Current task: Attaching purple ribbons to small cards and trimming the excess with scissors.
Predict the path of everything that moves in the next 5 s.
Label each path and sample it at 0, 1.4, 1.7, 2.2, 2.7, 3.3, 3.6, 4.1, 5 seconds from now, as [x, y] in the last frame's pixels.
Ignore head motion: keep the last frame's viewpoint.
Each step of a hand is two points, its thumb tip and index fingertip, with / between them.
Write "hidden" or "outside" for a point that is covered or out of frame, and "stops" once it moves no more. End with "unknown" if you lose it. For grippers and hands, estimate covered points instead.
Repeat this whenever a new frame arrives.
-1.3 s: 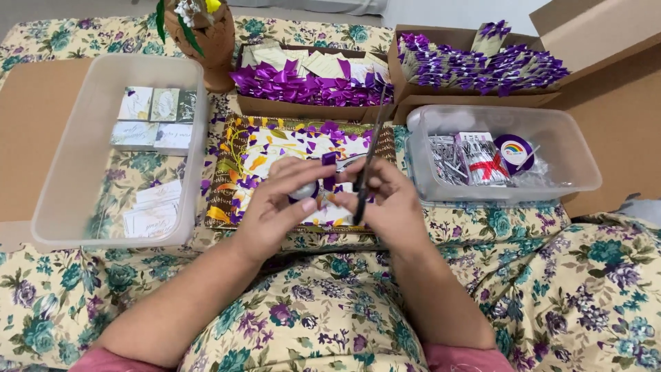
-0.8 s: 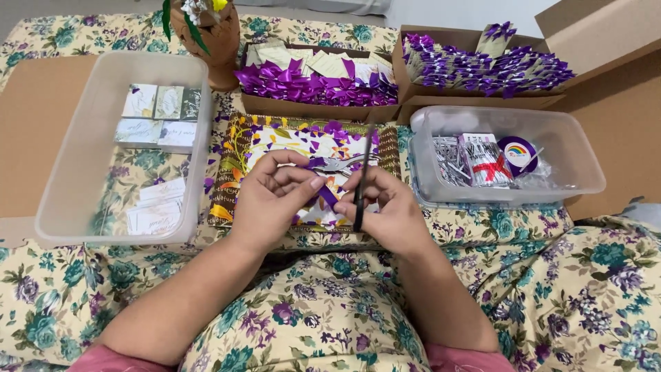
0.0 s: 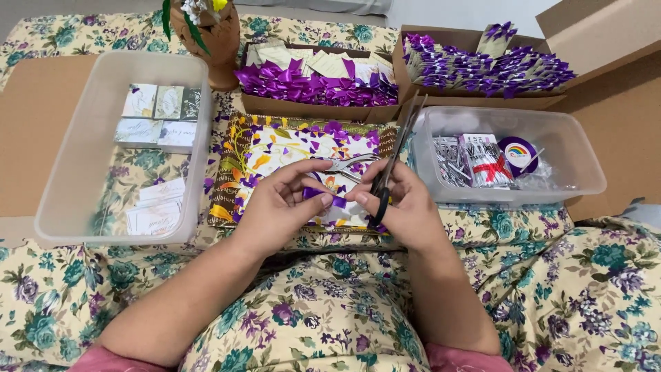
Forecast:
black-handled scissors: [391, 165] [370, 179] [374, 182] [372, 180] [347, 194] [341, 205] [336, 207] [332, 200] [325, 201]
short purple ribbon piece: [324, 197] [339, 212] [329, 207] [319, 203] [301, 184] [299, 186] stops
left hand: [326, 202]/[327, 165] [329, 215]/[337, 213] [324, 207]/[333, 205] [331, 214]/[336, 186] [321, 193]/[317, 161] [316, 198]/[299, 157] [314, 201]/[299, 158] [324, 189]/[296, 162] [320, 185]/[293, 166]
right hand: [357, 197]/[364, 176] [344, 211]/[350, 191] [349, 207]/[357, 186] [345, 206]/[353, 193] [339, 236]/[350, 203] [339, 249]/[345, 215] [341, 256]/[343, 220] [316, 243]/[329, 213] [298, 231]/[317, 215]

